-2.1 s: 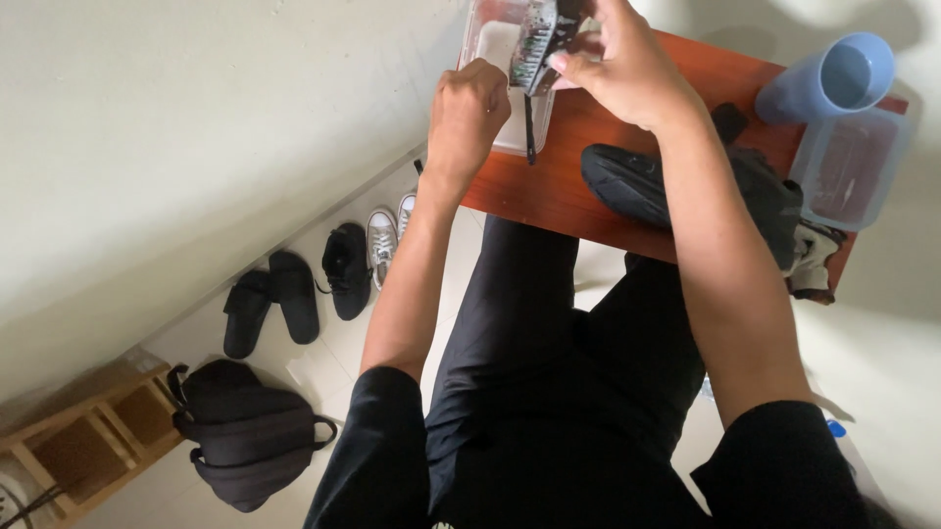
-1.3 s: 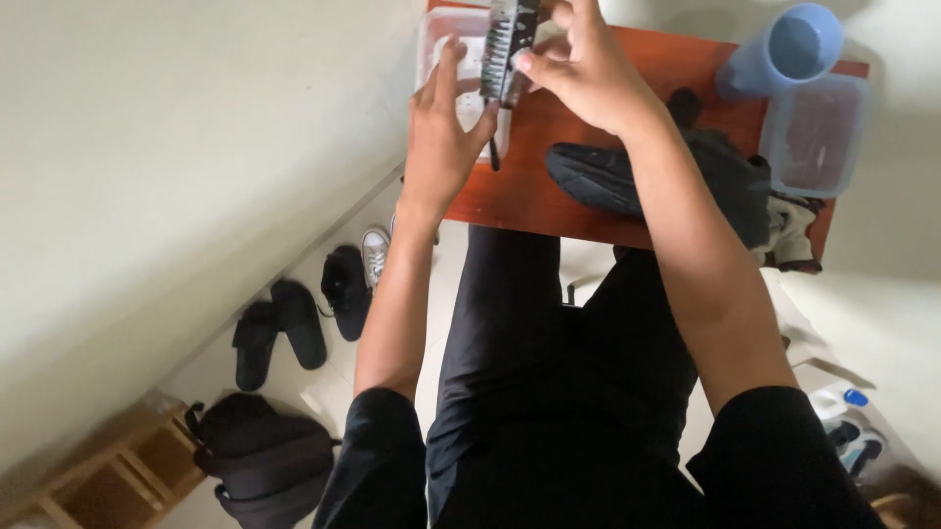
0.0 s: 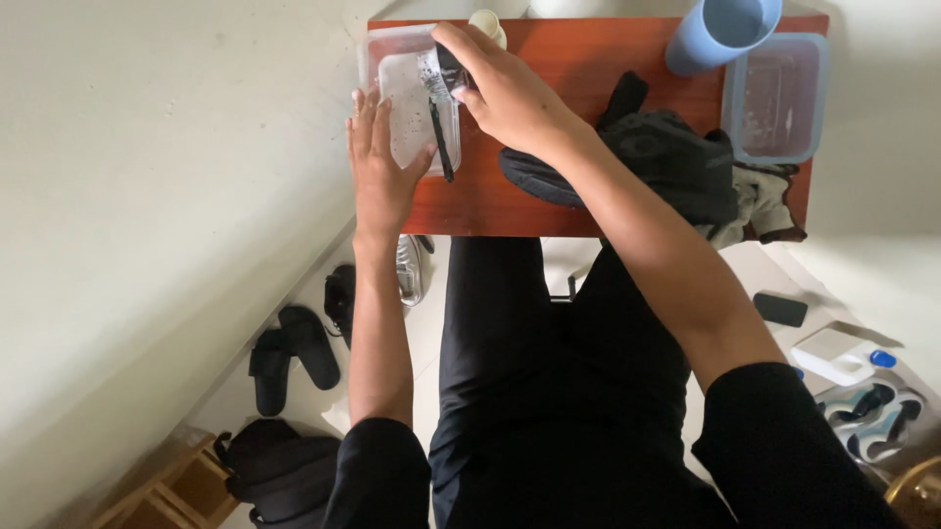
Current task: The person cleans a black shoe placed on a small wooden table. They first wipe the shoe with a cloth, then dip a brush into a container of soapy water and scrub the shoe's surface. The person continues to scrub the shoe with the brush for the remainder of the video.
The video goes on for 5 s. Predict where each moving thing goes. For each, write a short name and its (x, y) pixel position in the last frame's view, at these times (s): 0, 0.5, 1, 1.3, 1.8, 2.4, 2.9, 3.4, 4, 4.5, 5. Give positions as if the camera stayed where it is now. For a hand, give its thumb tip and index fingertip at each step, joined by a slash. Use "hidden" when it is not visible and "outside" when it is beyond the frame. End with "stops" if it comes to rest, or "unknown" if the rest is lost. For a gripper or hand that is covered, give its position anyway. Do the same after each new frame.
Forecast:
black scrub brush: (445, 71) (487, 49) (822, 54) (809, 91) (771, 92) (827, 85) (866, 82) (789, 131) (720, 166) (704, 150) (744, 153)
black lace-up shoe: (629, 165) (629, 165) (629, 165) (629, 165) (629, 165) (629, 165) (634, 172) (632, 170) (619, 169) (618, 166) (610, 167)
left hand: (430, 144)/(391, 98) (440, 123)/(416, 84) (699, 141)/(702, 99) (755, 178)/(768, 147) (755, 179)/(755, 162) (726, 180)/(742, 145) (613, 187)/(590, 151) (600, 216)/(562, 184) (600, 224)/(565, 185) (601, 221)/(565, 186) (587, 248)/(557, 195)
right hand: (460, 93)/(433, 40) (488, 79)/outside (826, 64)/(868, 30) (796, 103)/(824, 106) (771, 103)/(793, 75) (841, 93)/(838, 70) (856, 101)/(869, 63) (796, 149)/(811, 104) (723, 181)/(722, 143) (677, 168)/(712, 128) (722, 164)/(760, 134)

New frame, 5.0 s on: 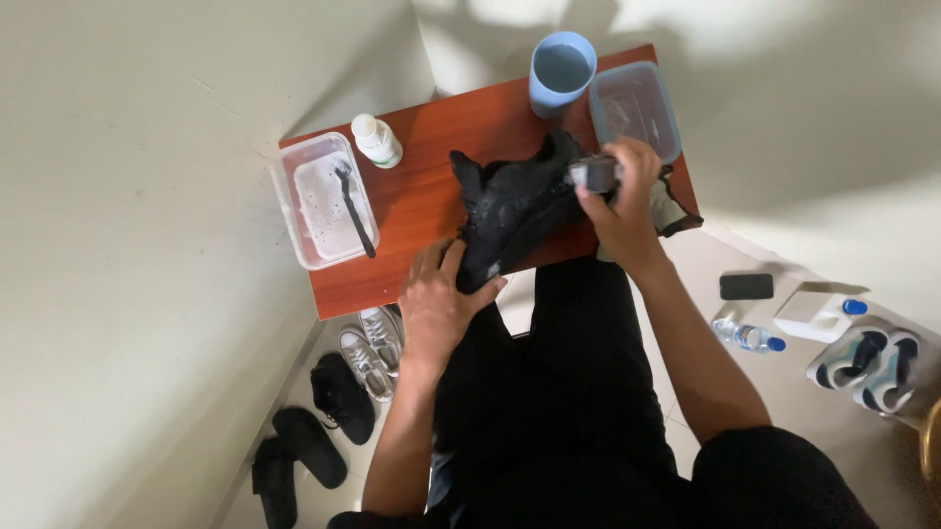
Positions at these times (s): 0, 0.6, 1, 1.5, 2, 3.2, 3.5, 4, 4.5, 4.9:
black scrub brush: (594, 173) (573, 179) (556, 159) (530, 180) (510, 192) (506, 246) (508, 242) (508, 274) (510, 210) (521, 233)
black lace-up shoe: (507, 209) (478, 222) (456, 202) (473, 181) (449, 178) (449, 182) (452, 186) (448, 201) (446, 208) (447, 217)
left hand: (503, 284)/(462, 246) (476, 302)/(428, 283) (475, 281)/(443, 280) (496, 273)/(483, 247) (516, 276)/(490, 242) (484, 252)/(464, 236) (482, 252)/(467, 239) (486, 251)/(470, 229) (492, 252)/(476, 225) (495, 251)/(480, 222)
right hand: (577, 187)/(603, 154) (562, 187)/(580, 157) (547, 167)/(557, 136) (522, 192)/(537, 151) (500, 199)/(525, 164) (503, 256)/(521, 217) (504, 253)/(519, 211) (506, 286)/(517, 243) (514, 208)/(529, 185) (521, 231)/(526, 216)

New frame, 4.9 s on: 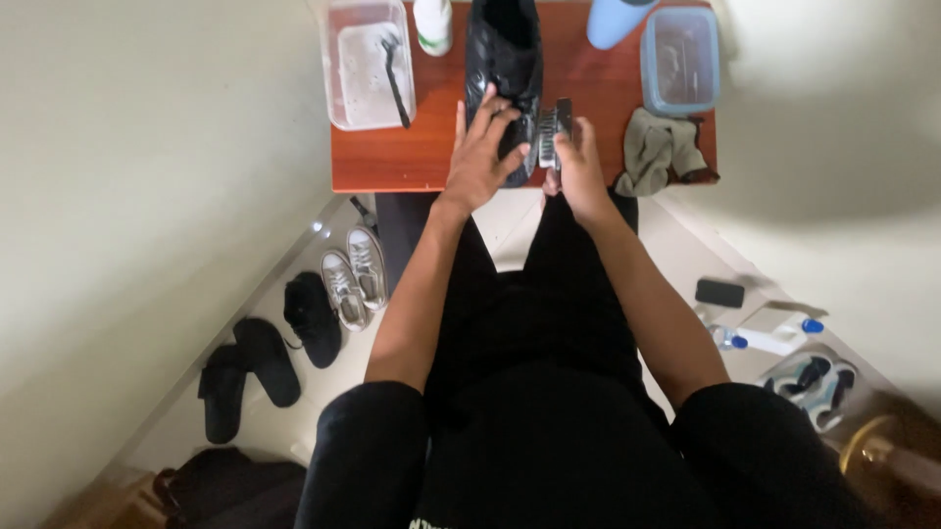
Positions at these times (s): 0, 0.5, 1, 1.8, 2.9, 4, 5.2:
black scrub brush: (556, 138) (544, 165) (535, 122) (536, 183) (544, 107) (543, 146) (540, 167)
left hand: (529, 146)/(520, 116) (530, 148)/(516, 119) (519, 149)/(515, 122) (511, 121)/(514, 117) (514, 135)/(510, 114) (513, 132)/(489, 91) (500, 126)/(487, 98)
right hand: (558, 132)/(562, 125) (540, 175)/(561, 144) (533, 139)/(551, 98) (537, 179)/(550, 162) (539, 120)/(567, 87) (550, 139)/(553, 130) (535, 177)/(553, 148)

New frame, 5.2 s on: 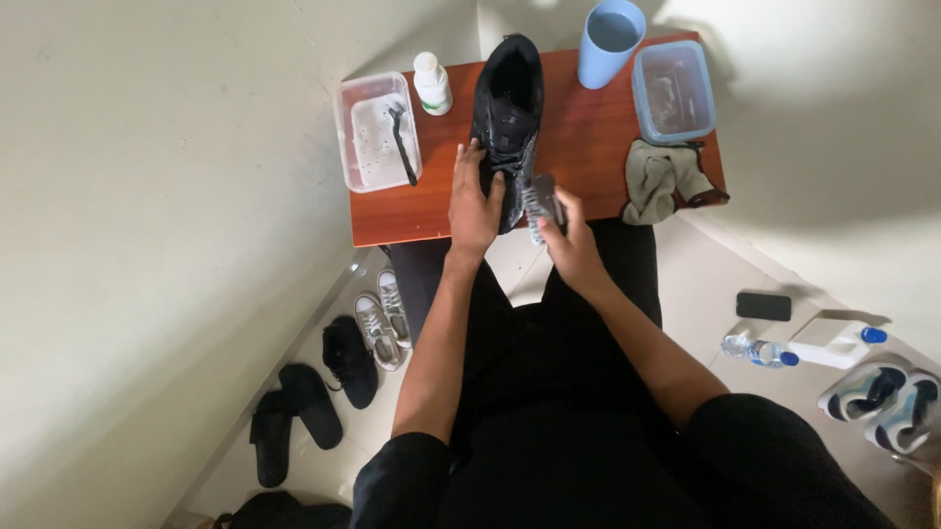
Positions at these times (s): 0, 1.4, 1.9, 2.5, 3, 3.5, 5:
black scrub brush: (543, 207) (537, 170) (536, 162) (525, 173) (563, 103) (537, 73) (545, 134)
left hand: (501, 174)/(486, 150) (513, 190)/(481, 156) (511, 186)/(475, 143) (510, 184)/(473, 142) (508, 140)/(479, 93) (505, 114)/(495, 93) (522, 216)/(475, 155)
right hand: (539, 218)/(554, 188) (533, 178)/(551, 159) (530, 170)/(558, 146) (524, 182)/(545, 149) (558, 117)/(584, 85) (541, 80)/(539, 48) (544, 130)/(565, 114)

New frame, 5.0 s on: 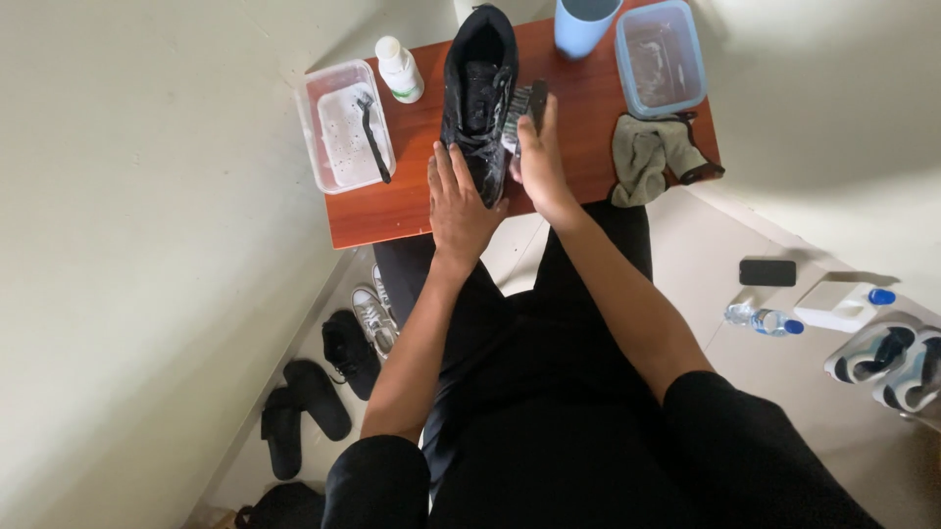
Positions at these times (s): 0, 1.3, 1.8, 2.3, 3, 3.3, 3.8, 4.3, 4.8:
black scrub brush: (525, 118) (509, 111) (499, 119) (513, 185) (514, 197) (502, 165) (488, 186) (525, 133) (525, 160)
left hand: (506, 207)/(452, 146) (511, 196)/(465, 151) (508, 208)/(469, 151) (503, 212)/(467, 150) (501, 212)/(451, 151) (503, 214)/(452, 159) (497, 219)/(463, 163) (500, 216)/(473, 173) (496, 157)/(439, 121)
right hand: (523, 114)/(546, 94) (505, 128)/(530, 96) (497, 143)/(515, 100) (516, 200)/(530, 163) (511, 205)/(531, 174) (503, 188)/(512, 150) (496, 206)/(484, 169) (521, 132)/(547, 102) (526, 151)/(552, 134)

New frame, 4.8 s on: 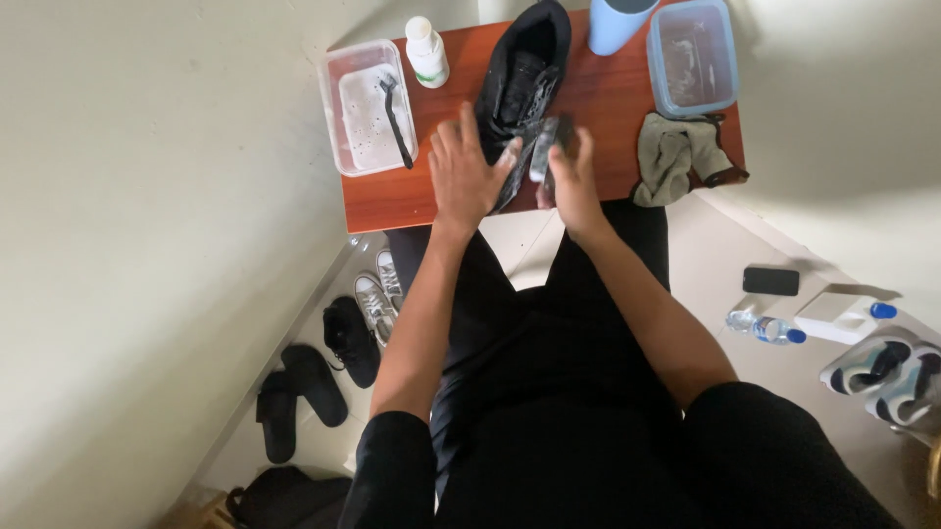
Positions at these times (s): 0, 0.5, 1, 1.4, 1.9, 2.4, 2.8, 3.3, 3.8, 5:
black scrub brush: (550, 151) (542, 161) (534, 172) (549, 145) (540, 140) (533, 140) (527, 189) (540, 193) (520, 158) (558, 113)
left hand: (522, 147)/(466, 106) (522, 147)/(480, 107) (510, 145)/(477, 112) (509, 144)/(477, 112) (496, 149)/(474, 113) (493, 148)/(472, 114) (493, 148)/(472, 115) (494, 147)/(475, 116) (490, 149)/(474, 120) (499, 154)/(488, 123)
right hand: (554, 142)/(579, 127) (541, 162)/(557, 136) (535, 190)/(554, 153) (550, 134)/(562, 123) (536, 150)/(561, 110) (536, 162)/(539, 115) (527, 214)/(545, 169) (527, 206)/(562, 165) (520, 182)/(523, 134) (562, 109)/(552, 110)

